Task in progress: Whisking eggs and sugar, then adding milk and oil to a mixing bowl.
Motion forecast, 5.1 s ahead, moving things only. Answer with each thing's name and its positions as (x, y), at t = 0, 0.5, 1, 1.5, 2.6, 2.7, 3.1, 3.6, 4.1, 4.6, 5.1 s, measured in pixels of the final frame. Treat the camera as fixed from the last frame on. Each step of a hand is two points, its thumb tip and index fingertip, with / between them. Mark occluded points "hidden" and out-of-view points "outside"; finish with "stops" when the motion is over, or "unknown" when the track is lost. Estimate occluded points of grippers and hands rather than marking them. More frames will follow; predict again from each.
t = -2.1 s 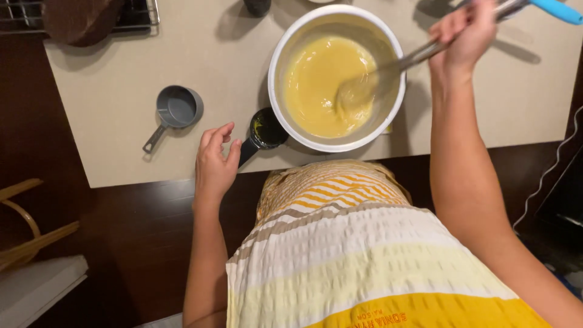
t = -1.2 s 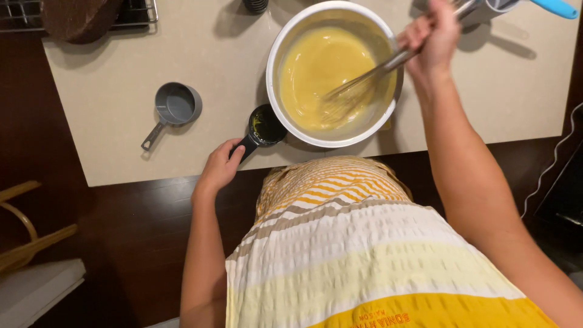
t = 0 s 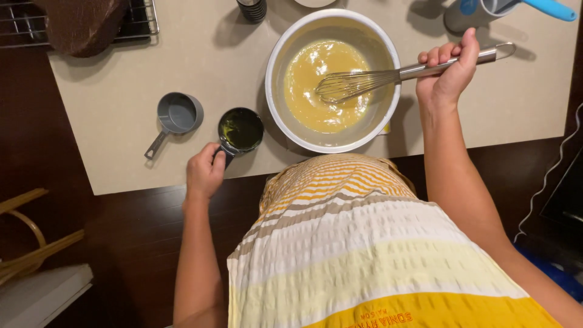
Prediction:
metal balloon whisk: (411, 72) (407, 82) (402, 85) (404, 85) (379, 62) (385, 70) (395, 65) (382, 62) (402, 65) (386, 56) (398, 62)
black measuring cup: (240, 130) (259, 87) (288, 72) (287, 74) (287, 73) (287, 74) (287, 72) stops
left hand: (222, 152)/(223, 149) (238, 116)/(235, 113) (267, 101)/(261, 96) (269, 101)/(262, 96) (271, 101)/(263, 93) (271, 101)/(263, 93) (271, 100)/(263, 94) (273, 100)/(265, 93) stops
right hand: (479, 32)/(459, 52) (466, 50)/(451, 67) (459, 56)/(445, 72) (464, 53)/(450, 70) (451, 20)/(431, 43) (432, 18)/(421, 42) (442, 15)/(427, 44) (452, 17)/(434, 41) (450, 9)/(436, 35) (460, 11)/(442, 35) (448, 11)/(433, 34)

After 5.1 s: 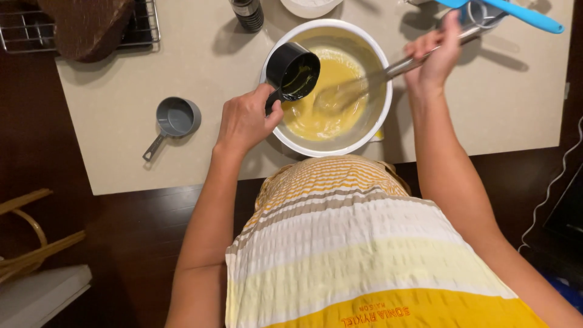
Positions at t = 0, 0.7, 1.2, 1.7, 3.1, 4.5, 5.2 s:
metal balloon whisk: (399, 67) (402, 61) (383, 62) (403, 74) (392, 55) (380, 66) (392, 66)
black measuring cup: (292, 72) (296, 69) (299, 66) (299, 66) (300, 61) (303, 73) (302, 76)
left hand: (277, 102)/(271, 94) (279, 101)/(274, 92) (281, 100)/(277, 92) (282, 100)/(276, 94) (283, 101)/(279, 92) (280, 116)/(278, 95) (281, 119)/(279, 98)

